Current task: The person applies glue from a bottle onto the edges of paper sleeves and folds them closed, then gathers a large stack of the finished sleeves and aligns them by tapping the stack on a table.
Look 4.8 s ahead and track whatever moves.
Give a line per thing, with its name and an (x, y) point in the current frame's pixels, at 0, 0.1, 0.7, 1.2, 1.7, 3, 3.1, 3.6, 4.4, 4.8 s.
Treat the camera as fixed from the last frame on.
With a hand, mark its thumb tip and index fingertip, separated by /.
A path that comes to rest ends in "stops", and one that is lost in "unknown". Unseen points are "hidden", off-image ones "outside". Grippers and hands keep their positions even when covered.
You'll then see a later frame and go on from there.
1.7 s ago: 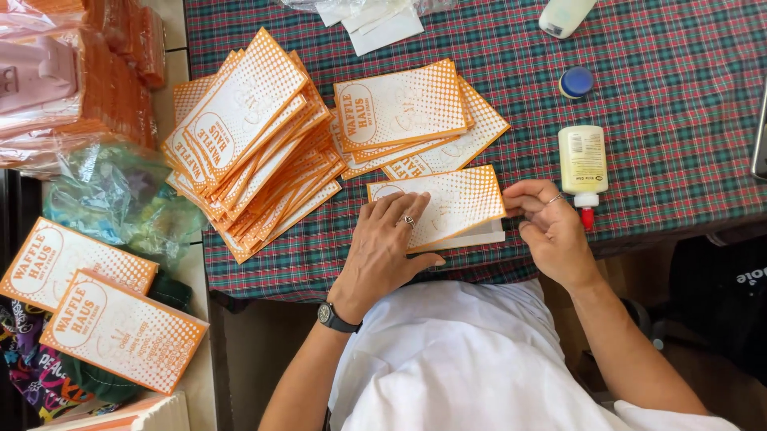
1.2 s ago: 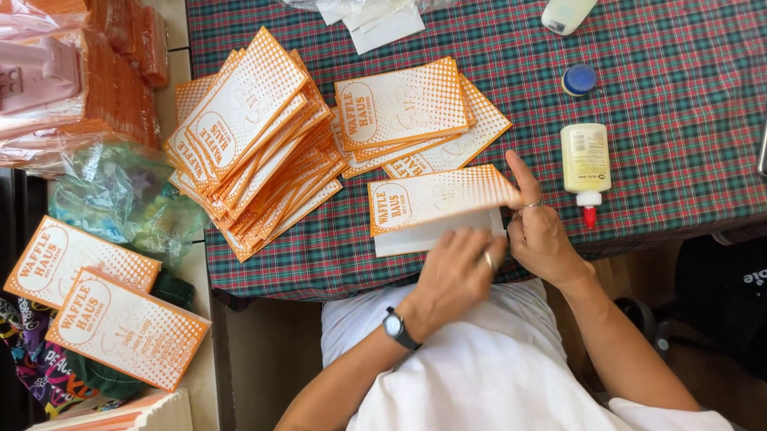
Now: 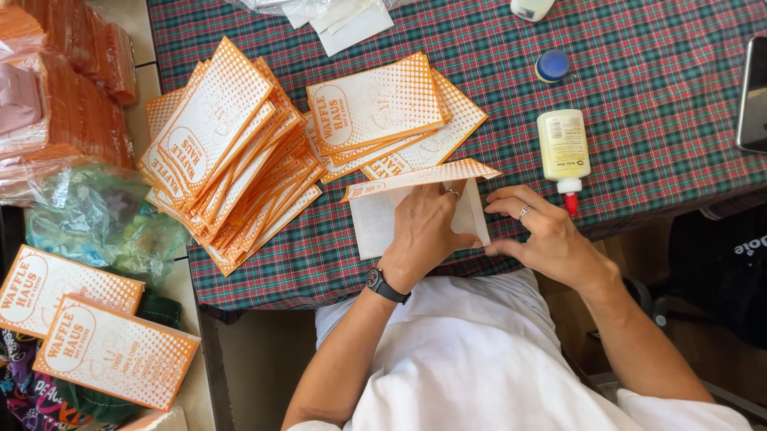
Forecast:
yellow glue bottle with red nozzle: (563, 153) (563, 153) (550, 152) (523, 148) (540, 205) (406, 249) (410, 242) (560, 171) (554, 167) (554, 167)
orange and white Waffle Haus paper sleeve: (419, 206) (422, 208) (415, 186) (418, 198) (419, 205) (412, 207) (410, 205) (415, 209) stops
left hand: (474, 243)/(455, 195) (475, 246)/(454, 194) (469, 218)/(446, 172) (468, 253)/(452, 160) (462, 256)/(442, 185) (436, 187)/(449, 180) (434, 187)/(450, 181) (432, 279)/(434, 275) (391, 252)/(402, 245) (389, 252)/(398, 245)
right hand: (486, 247)/(487, 211) (500, 228)/(513, 196) (537, 171)/(556, 138) (504, 158)/(528, 138) (525, 221)/(547, 201) (389, 262)/(398, 240) (403, 258)/(412, 237) (555, 162)/(574, 140) (484, 230)/(476, 231) (482, 231)/(477, 231)

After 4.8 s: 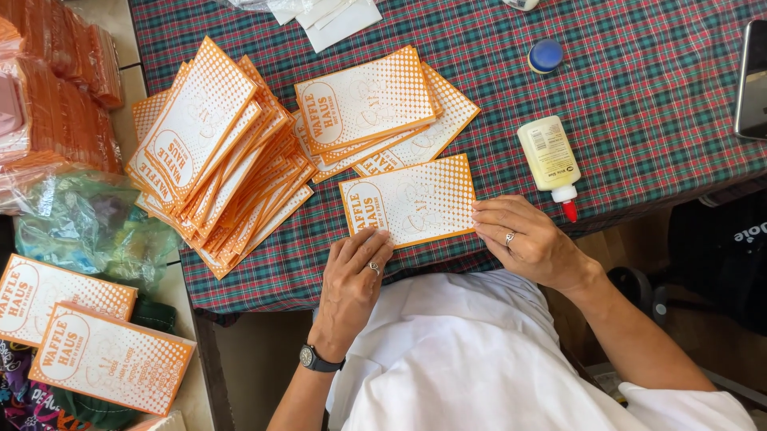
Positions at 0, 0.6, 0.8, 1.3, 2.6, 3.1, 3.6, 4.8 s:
orange and white Waffle Haus paper sleeve: (409, 202) (408, 203) (408, 203) (409, 205) (408, 205) (409, 215) (205, 134) (195, 123)
orange and white Waffle Haus paper sleeve: (364, 99) (364, 99) (364, 99) (364, 99) (364, 99) (364, 99) (394, 186) (394, 203)
left hand: (383, 252)/(392, 243) (386, 253)/(392, 246) (387, 253)/(392, 246) (391, 255)/(381, 241) (419, 247)/(341, 178) (458, 305)/(403, 195) (144, 206)/(161, 147) (434, 220)/(447, 197)
right hand: (477, 227)/(471, 227) (474, 226)/(469, 229) (475, 227)/(471, 230) (468, 225)/(454, 175) (478, 229)/(450, 159) (438, 144)/(406, 107) (458, 209)/(425, 199) (481, 197)/(447, 147)

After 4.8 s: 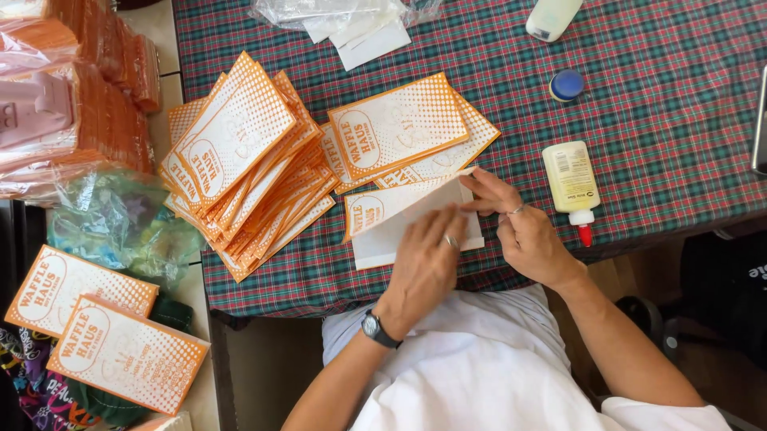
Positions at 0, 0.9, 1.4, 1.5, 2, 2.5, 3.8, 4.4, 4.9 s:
yellow glue bottle with red nozzle: (572, 184) (572, 184) (568, 187) (570, 178) (532, 186) (526, 175) (459, 252) (519, 197) (551, 166)
orange and white Waffle Haus paper sleeve: (413, 218) (412, 219) (415, 223) (415, 217) (412, 210) (412, 205) (404, 192) (404, 190) (418, 216)
left hand: (453, 237)/(467, 216) (472, 255)/(465, 188) (474, 235)/(454, 186) (470, 236)/(450, 178) (476, 256)/(448, 185) (477, 274)/(449, 184) (441, 219)/(450, 193) (451, 233)/(449, 227) (459, 244)/(466, 233)
right hand: (500, 217)/(469, 167) (479, 231)/(476, 224) (558, 190)/(574, 155) (560, 185)/(570, 165) (516, 199)/(541, 177) (507, 188)/(535, 168) (449, 264)/(461, 242) (521, 197)/(555, 154) (527, 154)/(509, 140)

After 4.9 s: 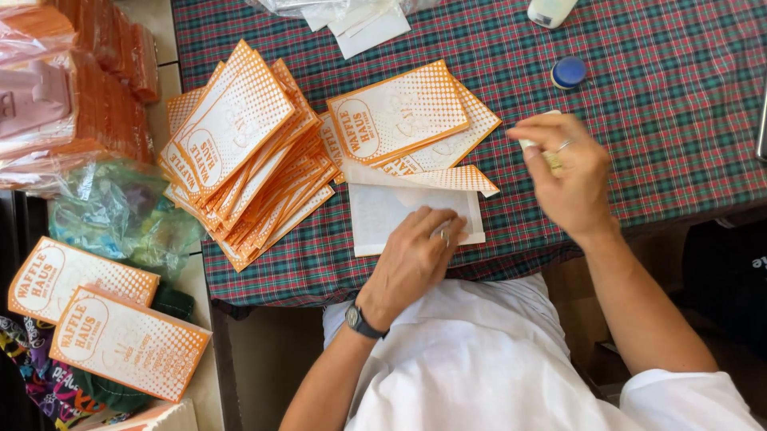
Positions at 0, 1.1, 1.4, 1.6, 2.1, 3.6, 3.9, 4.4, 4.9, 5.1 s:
orange and white Waffle Haus paper sleeve: (417, 206) (416, 209) (415, 210) (414, 210) (416, 211) (418, 211) (413, 215) (315, 192) (227, 123) (227, 123)
orange and white Waffle Haus paper sleeve: (398, 111) (398, 111) (398, 111) (398, 111) (398, 111) (398, 111) (398, 111) (403, 127) (422, 209) (424, 208)
left hand: (458, 234)/(465, 223) (395, 251)/(402, 242) (394, 254)/(403, 245) (392, 250)/(400, 242) (398, 252)/(399, 242) (429, 251)/(348, 180) (451, 261)/(375, 193) (264, 205)/(285, 179) (391, 218)/(356, 167) (431, 258)/(419, 197)
right hand: (527, 143)/(509, 128) (476, 237)/(470, 237) (476, 238)/(471, 240) (475, 237)/(471, 239) (470, 241)/(462, 206) (484, 245)/(465, 177) (491, 193)/(476, 147) (463, 156)/(441, 153) (518, 213)/(490, 189) (514, 215)/(485, 185)

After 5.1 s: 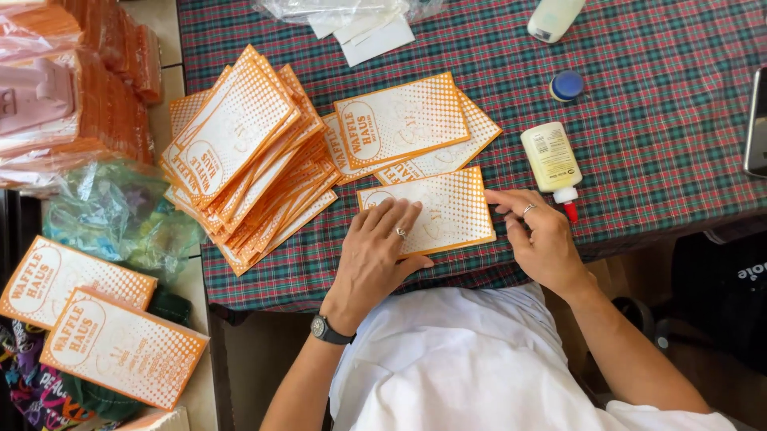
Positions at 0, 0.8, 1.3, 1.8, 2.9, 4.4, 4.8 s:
yellow glue bottle with red nozzle: (551, 164) (551, 164) (551, 164) (551, 164) (541, 183) (555, 223) (481, 241)
orange and white Waffle Haus paper sleeve: (427, 213) (426, 205) (420, 202) (422, 201) (425, 198) (423, 200) (420, 185)
left hand: (432, 263)/(422, 202) (452, 212)/(470, 179) (481, 198)/(470, 171) (483, 257)/(468, 169) (474, 252)/(461, 170) (475, 243)/(464, 169) (461, 208)/(448, 205)
right hand: (514, 221)/(486, 192) (505, 221)/(484, 191) (487, 243)/(488, 250) (491, 230)/(490, 219) (523, 200)/(549, 174) (539, 238)/(560, 215) (466, 253)/(481, 232)

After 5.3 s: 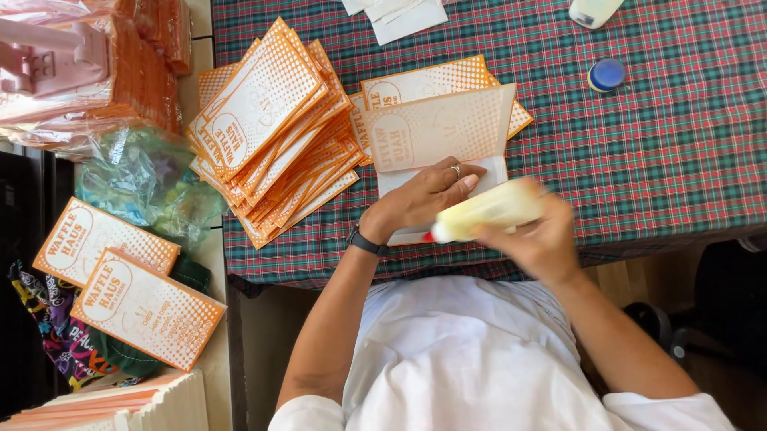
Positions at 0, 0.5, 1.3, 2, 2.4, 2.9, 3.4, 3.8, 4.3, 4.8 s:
yellow glue bottle with red nozzle: (488, 212) (579, 156) (592, 149) stops
orange and white Waffle Haus paper sleeve: (440, 165) (451, 199) (449, 197) (446, 196) (446, 198) (442, 203) (443, 202) (443, 207) (369, 153) (258, 98)
orange and white Waffle Haus paper sleeve: (425, 86) (425, 86) (425, 86) (425, 86) (425, 86) (425, 86) (425, 86) (425, 86) (424, 103) (450, 188)
left hand: (478, 174)/(486, 177) (504, 236)/(506, 213) (414, 242)/(423, 233) (414, 242)/(419, 235) (413, 245)/(417, 236) (486, 189)/(491, 178) (409, 197)/(381, 168) (440, 216)/(410, 181) (313, 181)/(352, 142) (453, 237)/(450, 186)
right hand: (472, 234)/(491, 208) (581, 149)/(590, 131) (510, 222)/(506, 221) (507, 224)/(503, 224) (505, 228)/(498, 172) (511, 236)/(493, 164) (517, 236)/(493, 164) (533, 222)/(499, 181) (487, 139)/(462, 117) (526, 210)/(507, 187)

